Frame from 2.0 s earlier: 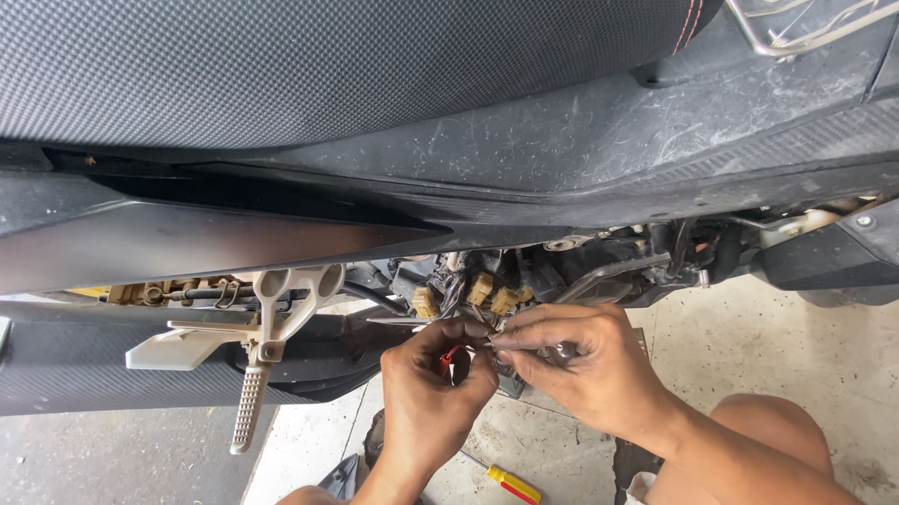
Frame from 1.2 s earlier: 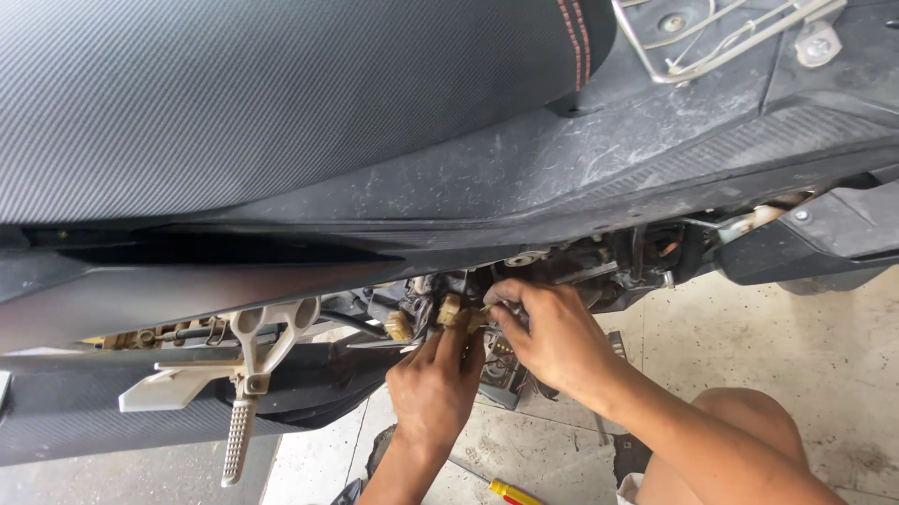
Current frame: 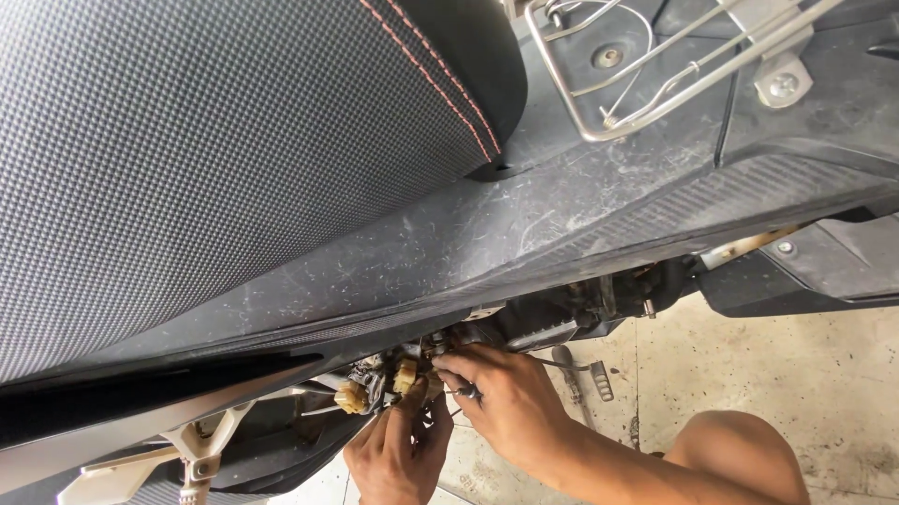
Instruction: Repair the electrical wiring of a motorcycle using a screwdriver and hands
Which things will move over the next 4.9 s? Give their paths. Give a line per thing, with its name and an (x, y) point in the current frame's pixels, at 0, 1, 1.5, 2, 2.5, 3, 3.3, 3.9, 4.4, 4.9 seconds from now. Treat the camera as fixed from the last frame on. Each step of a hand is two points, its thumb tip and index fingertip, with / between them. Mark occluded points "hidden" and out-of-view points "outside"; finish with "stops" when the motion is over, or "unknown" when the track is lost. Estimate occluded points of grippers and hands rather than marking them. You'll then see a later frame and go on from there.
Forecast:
red multimeter probe: hidden hidden hidden hidden hidden outside outside hidden hidden (378, 412)
black multimeter probe: (469, 391) (465, 399) (477, 407) (475, 410) hidden hidden hidden (426, 406) (436, 381) (442, 366)
short red jumper wire: hidden hidden hidden hidden hidden hidden hidden (377, 396) (390, 363) (403, 346)
left hand: (431, 402)/(419, 386) (419, 394)/(409, 390) (420, 405)/(408, 408) (423, 405)/(390, 417) (423, 436)/(360, 401) (394, 453)/(386, 428) (404, 470)/(383, 416) (424, 449)/(367, 395) (408, 410)/(380, 373) (390, 395)/(384, 383)
right hand: (455, 387)/(439, 361) (476, 399)/(440, 375) (452, 397)/(440, 376) (445, 408)/(426, 379) (383, 383)/(382, 364) (400, 386)/(425, 367) (392, 393)/(409, 374) (389, 402)/(392, 380) (406, 374)/(407, 356) (426, 360)/(405, 343)

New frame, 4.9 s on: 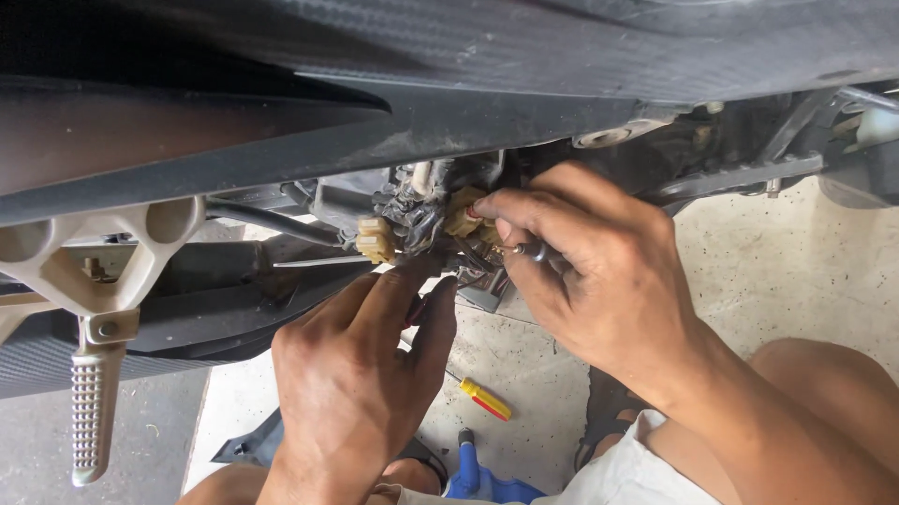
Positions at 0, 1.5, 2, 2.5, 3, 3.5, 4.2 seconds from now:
red multimeter probe: (416, 311) (292, 386) (307, 382) (305, 392) (320, 403) (320, 335) hidden
black multimeter probe: (541, 252) (506, 249) (505, 256) (509, 251) (564, 291) (585, 325) (556, 375)
left hand: (435, 288)/(429, 268) (459, 278)/(407, 253) (463, 292)/(404, 256) (462, 301)/(429, 263) (491, 288)/(463, 267) (481, 279)/(493, 272) (491, 299)/(423, 232)
right hand: (507, 240)/(482, 205) (513, 269)/(486, 211) (509, 268)/(482, 217) (521, 272)/(494, 218) (508, 281)/(498, 273) (536, 305)/(531, 290) (536, 386)/(502, 394)

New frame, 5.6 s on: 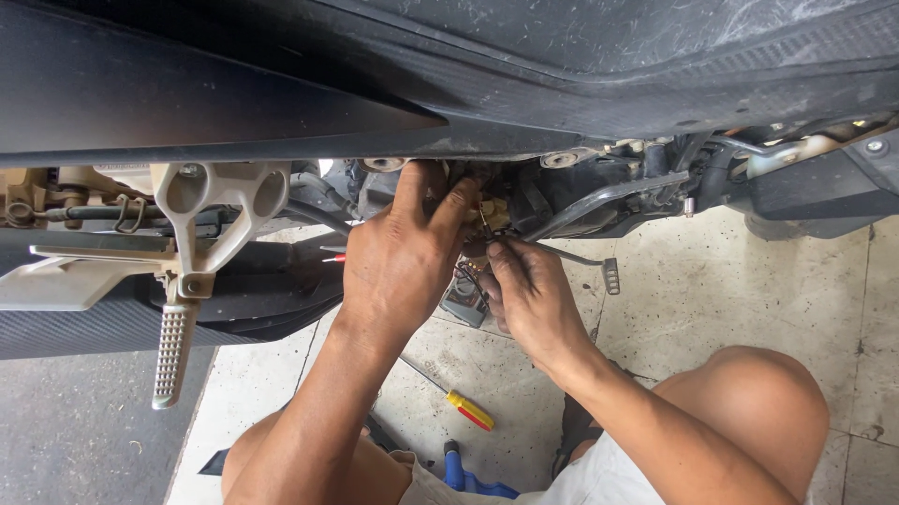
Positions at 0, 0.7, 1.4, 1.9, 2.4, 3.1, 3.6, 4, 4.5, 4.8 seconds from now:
red multimeter probe: (340, 258) (331, 241) (332, 240) (337, 244) (342, 249) (346, 275) (344, 265) (339, 264) (348, 267) (389, 294)
black multimeter probe: (493, 247) (480, 242) (478, 233) (482, 227) (485, 222) (524, 263) (505, 217) (503, 201) (544, 200) (607, 256)
left hand: (455, 215)/(461, 172) (436, 218)/(453, 189) (447, 216)/(463, 203) (457, 215)/(467, 204) (467, 218)/(468, 209) (470, 220)/(474, 189) (469, 222)/(467, 187) (465, 219)/(470, 181) (475, 224)/(485, 178) (515, 303)/(497, 242)
right hand: (491, 253)/(489, 278) (473, 245)/(453, 268) (478, 233)/(451, 271) (478, 230)/(453, 263) (493, 224)/(464, 260) (499, 252)/(501, 234) (500, 213)/(488, 188) (500, 204)/(492, 185) (509, 194)/(504, 185) (538, 275)/(528, 260)

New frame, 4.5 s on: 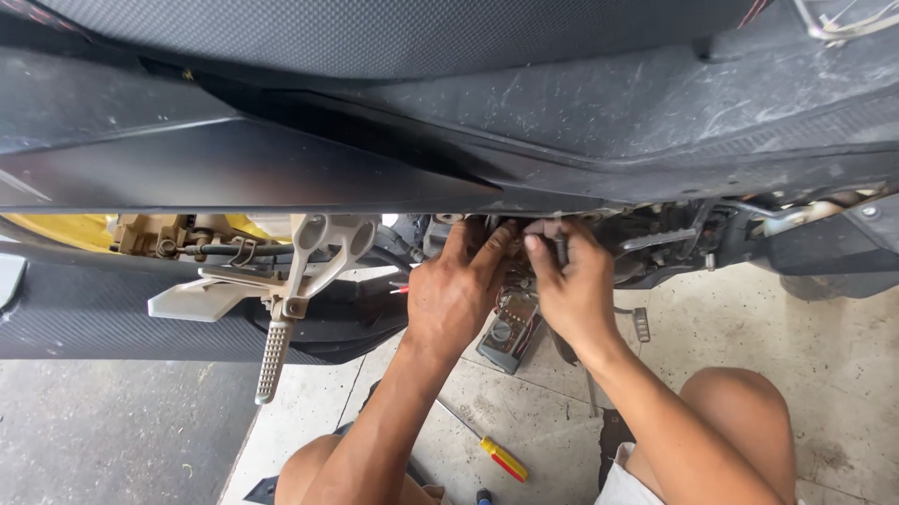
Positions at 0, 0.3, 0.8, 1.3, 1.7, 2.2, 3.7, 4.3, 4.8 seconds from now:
red multimeter probe: (402, 289) (433, 310) (500, 357) (501, 345) (494, 342) (493, 339) (494, 328) (504, 341) (500, 339)
black multimeter probe: (559, 248) (605, 292) (631, 338) (625, 345) (611, 354) (620, 321) (613, 348) (602, 351) (591, 339)
short red jumper wire: hidden (544, 291) (554, 326) (549, 326) (541, 327) (544, 319) (547, 319) (544, 326) (534, 323)
left hand: (503, 263)/(513, 228) (530, 323)/(518, 275) (551, 343)/(548, 325) (538, 342)/(546, 328) (530, 341)/(534, 331) (536, 341)/(538, 327) (522, 334)/(540, 318) (534, 337)/(537, 343) (522, 342)/(523, 332)
right hand: (531, 241)/(527, 235) (549, 303)/(542, 292) (565, 346)/(559, 322) (553, 338)/(553, 328) (548, 342)/(552, 326) (557, 333)/(551, 321) (561, 329)/(556, 309) (562, 339)/(546, 318) (563, 336)/(541, 315)

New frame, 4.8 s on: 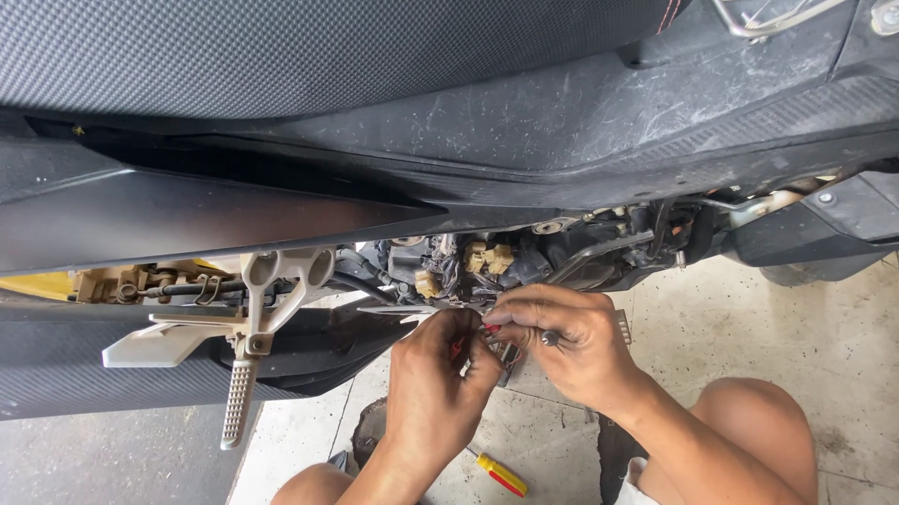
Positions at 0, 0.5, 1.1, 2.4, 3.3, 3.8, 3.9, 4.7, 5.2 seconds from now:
red multimeter probe: (457, 348) (443, 352) hidden (374, 332) (350, 285) (358, 282) (358, 283) (361, 320) (453, 373)
black multimeter probe: (549, 338) (551, 334) (529, 288) (512, 250) (505, 288) (524, 287) (521, 290) (519, 288) (526, 282)
left hand: (479, 349)/(480, 338) (473, 345)/(483, 347) (467, 317)/(465, 281) (460, 281)/(462, 250) (454, 270)/(461, 248) (462, 274)/(475, 257) (461, 275)/(474, 259) (463, 288)/(448, 251) (505, 342)/(460, 277)
right hand: (524, 337)/(495, 319) (495, 339)/(486, 326) (500, 280)/(485, 263) (479, 252)/(469, 243) (483, 274)/(484, 256) (493, 273)/(492, 251) (492, 274)/(489, 255) (484, 271)/(477, 256) (487, 274)/(484, 257)

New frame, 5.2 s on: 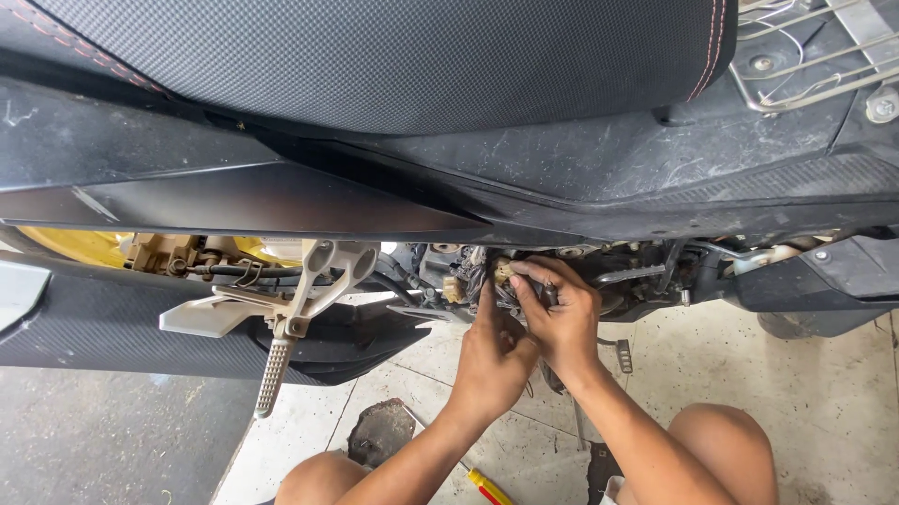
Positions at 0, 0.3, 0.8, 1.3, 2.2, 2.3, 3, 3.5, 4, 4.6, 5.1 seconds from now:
red multimeter probe: (474, 366) (527, 406) hidden hidden hidden hidden hidden hidden hidden hidden (427, 312)
left hand: (523, 346)/(487, 283) (529, 340)/(503, 268) (521, 332)/(499, 267) (515, 353)/(487, 295) (522, 335)/(497, 272) (523, 333)/(497, 266) (518, 302)/(527, 259) (510, 299)/(507, 272) (508, 292)/(502, 273) (505, 292)/(505, 277) (509, 290)/(506, 284)
right hand: (514, 283)/(514, 267) (515, 285)/(516, 268) (525, 290)/(527, 278) (514, 292)/(510, 272) (548, 307)/(521, 264) (547, 308)/(533, 263) (532, 329)/(523, 282) (547, 301)/(535, 277) (534, 321)/(530, 282) (523, 325)/(529, 294) (523, 311)/(527, 287)

